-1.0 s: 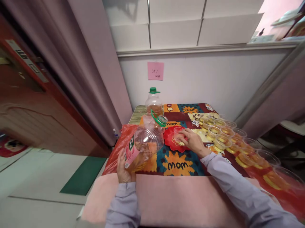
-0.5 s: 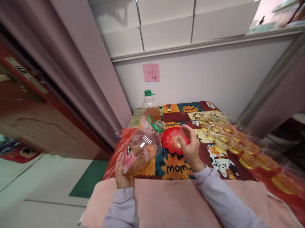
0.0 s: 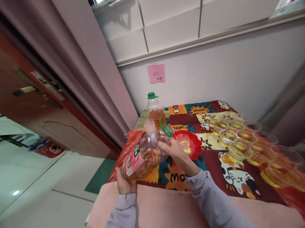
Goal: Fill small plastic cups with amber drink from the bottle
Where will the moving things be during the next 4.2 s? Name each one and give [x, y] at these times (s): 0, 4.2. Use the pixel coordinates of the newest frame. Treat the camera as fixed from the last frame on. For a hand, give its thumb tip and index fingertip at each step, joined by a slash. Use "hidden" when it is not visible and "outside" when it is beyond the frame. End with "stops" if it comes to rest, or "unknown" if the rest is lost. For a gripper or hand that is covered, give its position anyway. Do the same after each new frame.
left hand: [119, 163]/[129, 155] [126, 162]/[126, 153]
right hand: [156, 142]/[153, 139] [174, 135]/[165, 134]

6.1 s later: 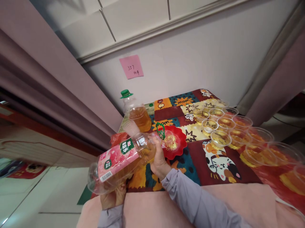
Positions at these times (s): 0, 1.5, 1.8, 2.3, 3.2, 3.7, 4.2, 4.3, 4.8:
open plastic drink bottle with pink label: [124, 161] [124, 161] [124, 161] [124, 161] [124, 160] [125, 160] [115, 169] [113, 171] [119, 164]
right hand: [154, 137]/[147, 136] [154, 135]/[148, 136] [154, 136]/[148, 136] [154, 135]/[148, 137] [153, 136]/[148, 137] [129, 150]/[135, 140] [102, 179]/[115, 146] [107, 184]/[119, 145] [164, 145]/[164, 129]

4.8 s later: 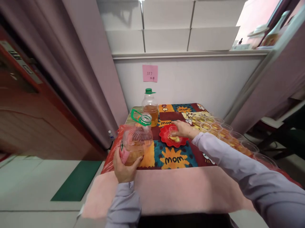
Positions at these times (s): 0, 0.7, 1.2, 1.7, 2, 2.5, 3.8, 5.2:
open plastic drink bottle with pink label: [135, 143] [136, 142] [136, 140] [134, 141] [133, 144] [134, 147] [137, 142] [145, 139]
small clear plastic cup: [173, 132] [199, 124] [224, 144] [221, 145] hidden hidden [221, 138] [221, 138]
small clear plastic cup: hidden hidden hidden hidden hidden [144, 117] [172, 131] [172, 131]
left hand: [140, 155]/[118, 146] [141, 154]/[118, 146] [142, 153]/[119, 144] [141, 153]/[118, 145] [137, 155]/[115, 149] [136, 158]/[115, 151] [143, 153]/[119, 145] [145, 154]/[125, 146]
right hand: [172, 135]/[172, 124] [197, 126]/[197, 118] [219, 147]/[221, 138] [215, 142]/[217, 133] [168, 118]/[168, 115] [147, 121]/[146, 122] [203, 137]/[202, 133] [155, 132]/[157, 122]

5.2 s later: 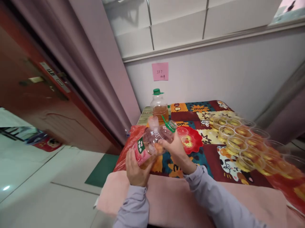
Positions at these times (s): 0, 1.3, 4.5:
right hand: [158, 140]/[163, 126] [170, 126]/[167, 128] unknown

